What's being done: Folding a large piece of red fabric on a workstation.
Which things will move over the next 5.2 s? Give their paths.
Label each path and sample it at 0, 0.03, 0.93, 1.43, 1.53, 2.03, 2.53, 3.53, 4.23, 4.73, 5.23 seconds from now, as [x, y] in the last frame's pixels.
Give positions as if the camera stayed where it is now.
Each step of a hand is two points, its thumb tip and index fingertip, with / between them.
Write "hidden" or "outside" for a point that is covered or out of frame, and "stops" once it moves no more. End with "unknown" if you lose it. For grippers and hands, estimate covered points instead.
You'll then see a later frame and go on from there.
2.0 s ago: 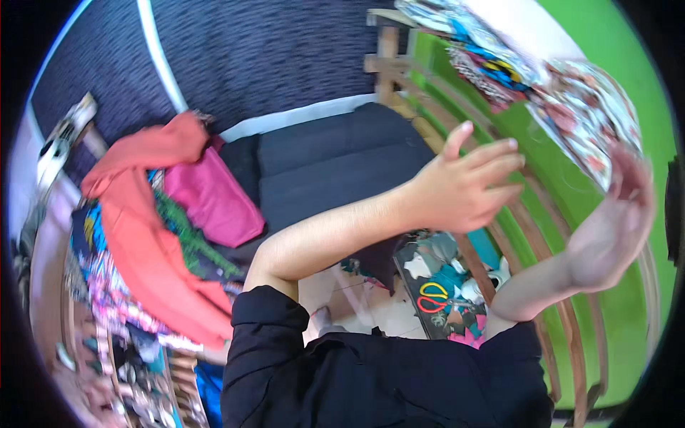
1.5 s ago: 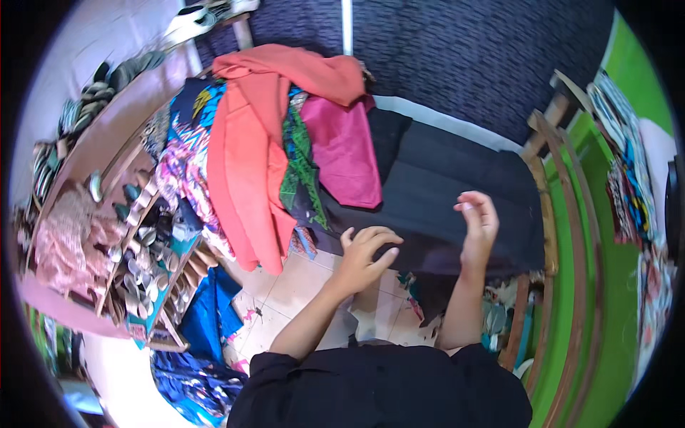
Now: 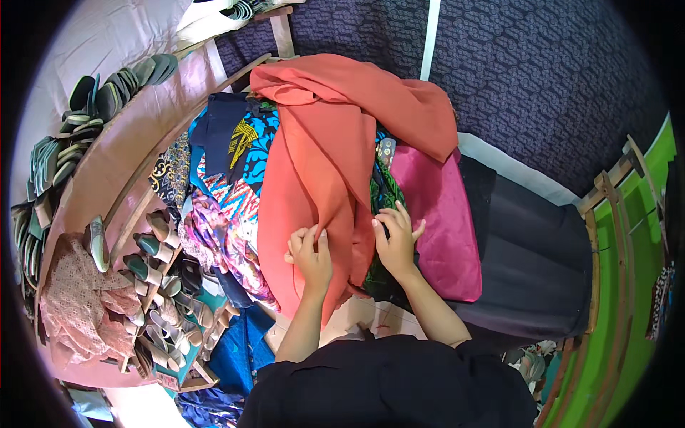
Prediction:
large coral-red fabric: [326, 155] [326, 157] [354, 212] [383, 192] [387, 192] [393, 201] [419, 286] [466, 367] [456, 356] [451, 364] [459, 361]
left hand: [323, 233]/[319, 227] [323, 234]/[319, 227] [387, 274]/[382, 270] [327, 174]/[308, 152] [329, 147]/[295, 120] [349, 142]/[346, 138] [379, 269]/[379, 264] [430, 364]/[433, 351] [351, 329]/[365, 312] [350, 354]/[350, 349] [408, 388]/[405, 389]
right hand: [376, 223]/[378, 219] [377, 224]/[378, 220] [375, 233]/[383, 220] [428, 278]/[430, 276] [428, 285]/[431, 283] [430, 288]/[433, 286] [439, 318]/[449, 305] [498, 383]/[502, 372] [510, 375]/[515, 364] [470, 392]/[487, 359] [445, 333]/[466, 318]

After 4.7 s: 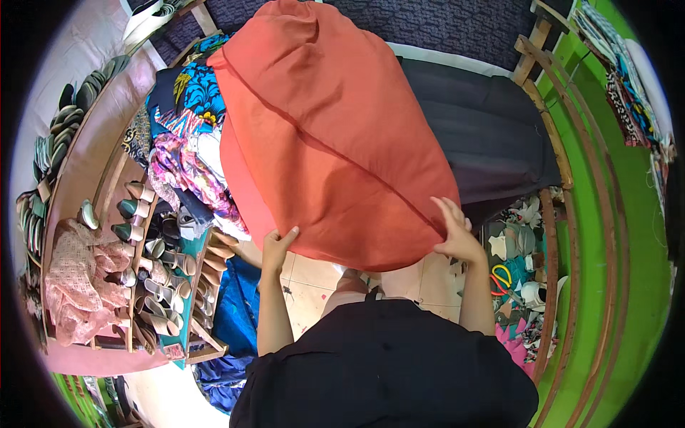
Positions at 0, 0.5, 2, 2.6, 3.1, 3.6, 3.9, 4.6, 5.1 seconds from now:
large coral-red fabric: [326, 139] [323, 124] [327, 122] [336, 126] [335, 149] [345, 147] [340, 124] [355, 142] [342, 151]
left hand: [296, 229]/[298, 229] [353, 242]/[355, 249] [385, 217]/[380, 238] [356, 209]/[360, 219] [293, 207]/[300, 200] [279, 203]/[239, 193] [362, 171]/[383, 143] [228, 193]/[231, 180] [332, 252]/[336, 234]
right hand: [435, 245]/[435, 202] [377, 182]/[391, 161] [381, 244]/[405, 190] [388, 178]/[398, 163] [369, 174]/[379, 150] [433, 146]/[428, 137] [397, 163]/[397, 133] [489, 184]/[490, 181] [425, 250]/[431, 198]

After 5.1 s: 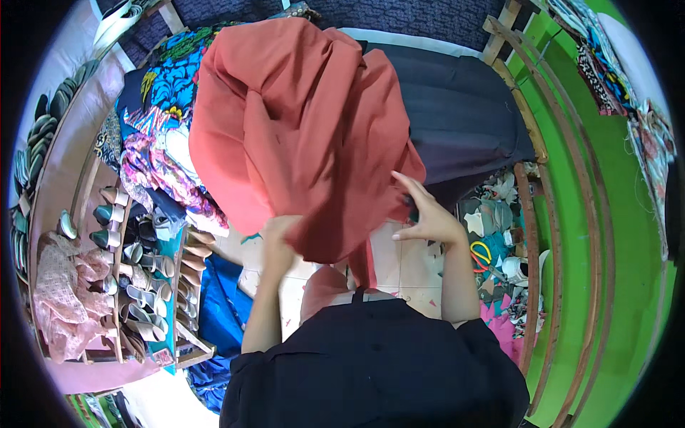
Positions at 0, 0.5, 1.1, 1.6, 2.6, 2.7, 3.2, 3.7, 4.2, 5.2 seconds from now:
large coral-red fabric: [305, 134] [288, 152] [310, 250] [292, 304] [313, 282] [301, 293] [307, 304] [278, 237] [307, 290] [307, 264]
left hand: [302, 236]/[305, 218] [319, 268]/[301, 231] [259, 242]/[258, 228] [226, 242]/[230, 224] [239, 275]/[240, 263] [220, 269]/[213, 249] [282, 243]/[287, 233] [144, 155]/[141, 144] [303, 251]/[305, 220] [252, 197]/[219, 162]
right hand: [396, 227]/[398, 174] [356, 236]/[350, 226] [414, 283]/[405, 262] [343, 260]/[368, 221] [394, 168]/[384, 157] [358, 203]/[372, 178] [342, 239]/[337, 227] [388, 236]/[387, 230] [305, 250]/[304, 232] [370, 210]/[376, 216]

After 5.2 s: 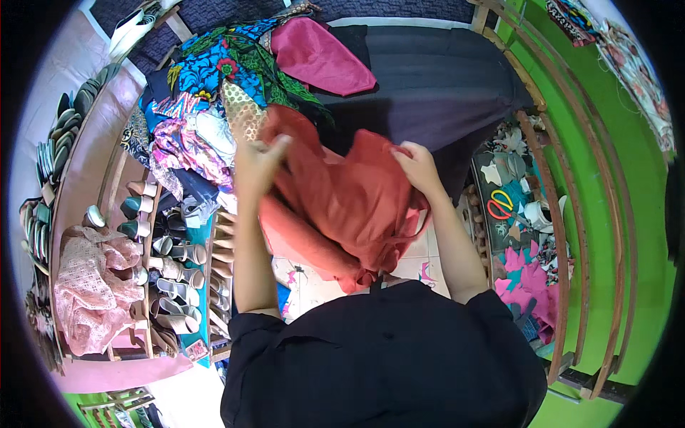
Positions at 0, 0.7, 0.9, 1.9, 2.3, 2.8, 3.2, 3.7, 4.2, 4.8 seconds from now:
large coral-red fabric: [342, 203] [343, 183] [337, 176] [361, 192] [384, 182] [361, 227] [351, 249] [349, 247] [357, 229] [366, 229]
left hand: [288, 143]/[254, 121] [271, 103]/[285, 99] [259, 94]/[270, 89] [333, 221]/[330, 208] [312, 234]/[315, 234] [323, 224]/[329, 227] [337, 231]/[343, 218] [323, 222]/[341, 212] [336, 235]/[341, 237] [322, 273]/[324, 274]
right hand: [393, 149]/[399, 156] [419, 185]/[414, 175] [428, 191]/[423, 189] [429, 89]/[416, 84] [476, 65]/[469, 58] [380, 201]/[373, 200] [357, 234]/[350, 232] [345, 230]/[348, 227] [335, 253]/[344, 239] [354, 268]/[335, 267]

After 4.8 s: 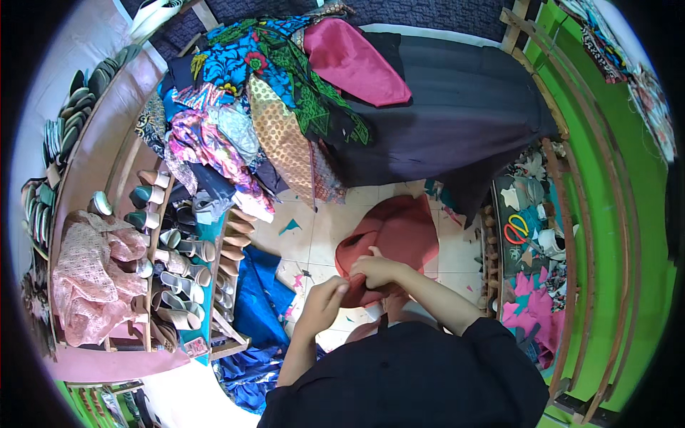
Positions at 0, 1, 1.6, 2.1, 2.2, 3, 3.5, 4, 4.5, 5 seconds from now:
large coral-red fabric: [391, 244] [349, 270] [316, 266] [332, 209] [341, 216] [369, 254] [358, 244] [349, 219] [363, 225] [384, 246]
left hand: [346, 287]/[347, 288] [312, 278]/[309, 263] [228, 293]/[224, 287] [180, 211]/[178, 204] [179, 205]/[177, 197] [344, 223]/[352, 212] [352, 199]/[362, 190] [242, 177]/[248, 167] [260, 180]/[251, 175] [308, 213]/[298, 206]
right hand: [371, 281]/[352, 278] [360, 257]/[347, 234] [360, 213]/[353, 213] [470, 144]/[471, 132] [482, 161]/[483, 153] [395, 208]/[397, 202] [366, 248]/[391, 215] [486, 194]/[484, 186] [506, 167]/[497, 157] [510, 148]/[504, 152]

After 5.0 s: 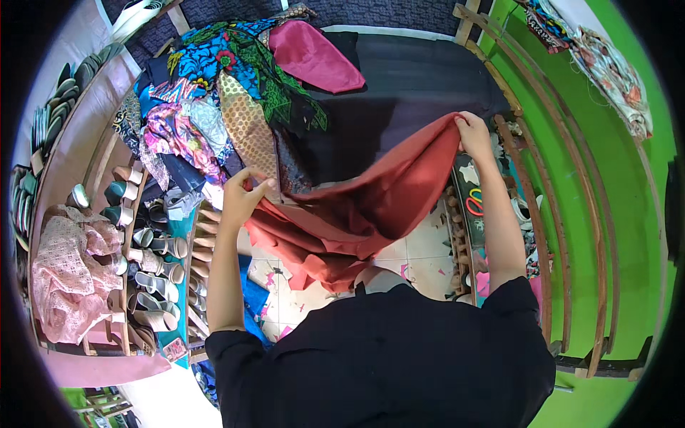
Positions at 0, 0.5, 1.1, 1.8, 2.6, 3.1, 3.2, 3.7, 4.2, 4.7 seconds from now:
large coral-red fabric: [348, 219] [364, 202] [397, 98] [374, 56] [364, 72] [358, 97] [363, 99] [355, 100] [345, 97] [359, 89]
left hand: [274, 184]/[264, 179] [265, 219]/[271, 183] outside [226, 3]/[231, 1] [266, 43]/[255, 43] [302, 150]/[285, 140] [309, 149]/[298, 141] [316, 167]/[313, 164] [288, 159]/[285, 162] [318, 144]/[321, 144]
right hand: [457, 114]/[453, 119] [499, 75]/[493, 70] outside outside [442, 45]/[441, 41] [445, 100]/[443, 96] [438, 113]/[436, 111] [351, 141]/[356, 130] [348, 125]/[340, 135] [323, 140]/[323, 136]

